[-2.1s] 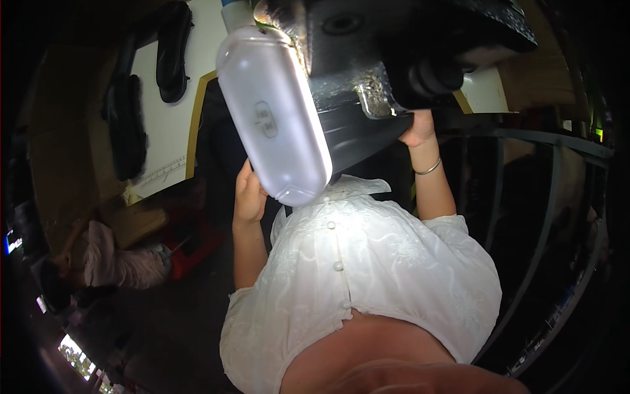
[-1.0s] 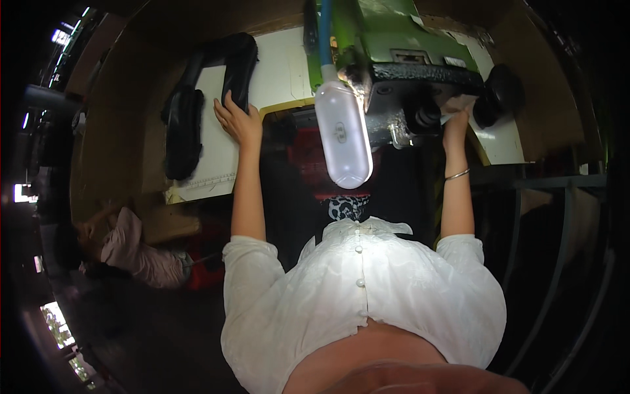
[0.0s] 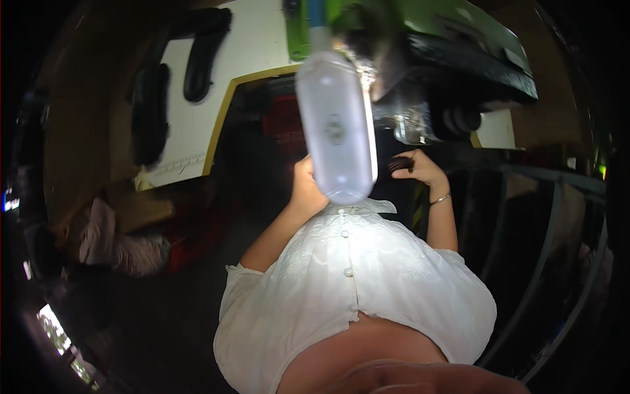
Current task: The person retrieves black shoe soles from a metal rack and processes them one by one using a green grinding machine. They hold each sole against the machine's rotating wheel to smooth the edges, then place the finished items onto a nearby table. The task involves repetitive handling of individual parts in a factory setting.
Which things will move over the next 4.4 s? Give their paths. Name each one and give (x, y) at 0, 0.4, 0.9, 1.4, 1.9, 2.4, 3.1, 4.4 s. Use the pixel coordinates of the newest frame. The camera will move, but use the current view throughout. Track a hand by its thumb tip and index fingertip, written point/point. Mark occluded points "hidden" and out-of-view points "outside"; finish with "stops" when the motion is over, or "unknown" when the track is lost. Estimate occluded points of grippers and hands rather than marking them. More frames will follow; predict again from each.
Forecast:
black shoe sole: (379, 169) (392, 170) (369, 161) (377, 170) (383, 169) (368, 163) (476, 110) (444, 35)
black shoe sole: (202, 59) (202, 59) (202, 59) (202, 59) (202, 59) (202, 59) (202, 59) (323, 178)
left hand: (350, 166)/(347, 155) (337, 144)/(342, 141) (268, 160)/(271, 151) (360, 163)/(357, 160) (344, 152)/(352, 149) (268, 178)/(276, 164) (323, 174)/(320, 163) (297, 163)/(287, 143)
right hand: (395, 177)/(391, 163) (434, 174)/(429, 156) (432, 132)/(414, 112) (365, 138)/(368, 110) (441, 182)/(434, 163) (400, 136)/(385, 114) (503, 108)/(508, 95) (347, 199)/(333, 179)

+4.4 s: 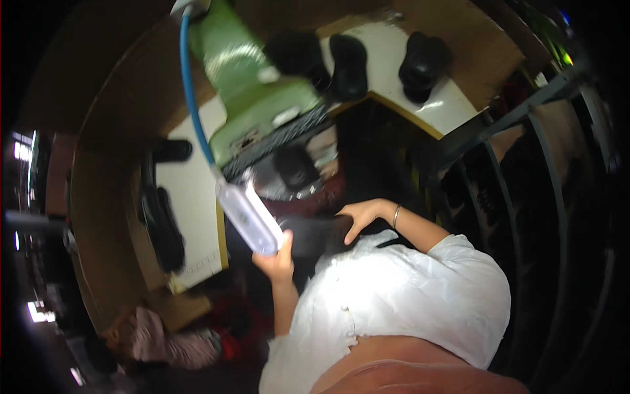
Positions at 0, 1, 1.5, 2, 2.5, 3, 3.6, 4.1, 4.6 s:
black shoe sole: (313, 236) (327, 207) (324, 220) (345, 217) (369, 185) (309, 226) (339, 207) (328, 211) (347, 204)
left hand: (286, 233)/(273, 221) (294, 223)/(293, 215) (317, 248)/(317, 240) (331, 187)/(332, 189) (323, 212)/(318, 198) (250, 249)/(246, 239) (344, 223)/(335, 213) (309, 206)/(292, 205) (322, 226)/(318, 219)
right hand: (350, 244)/(333, 232) (397, 144)/(380, 144) (340, 188)/(331, 163) (364, 228)/(343, 207) (415, 123)/(406, 113) (345, 186)/(329, 176) (334, 190)/(320, 169) (365, 165)/(350, 151) (340, 177)/(332, 167)

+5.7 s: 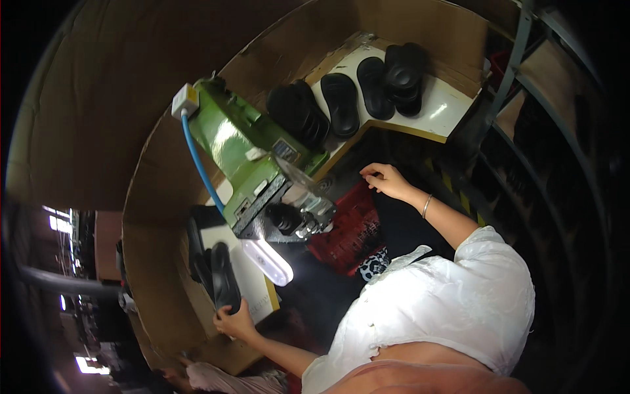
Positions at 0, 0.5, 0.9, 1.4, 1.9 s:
black shoe sole: (224, 279) (352, 242) (375, 236) (345, 244) (223, 239)
left hand: (242, 301)/(230, 308) (363, 254)/(336, 242) (353, 209)/(355, 208) (275, 286)/(262, 311) (278, 288)/(278, 287)
right hand: (368, 179)/(363, 173) (356, 240)/(347, 231) (385, 261)/(374, 251) (386, 240)/(378, 240) (266, 245)/(270, 241)

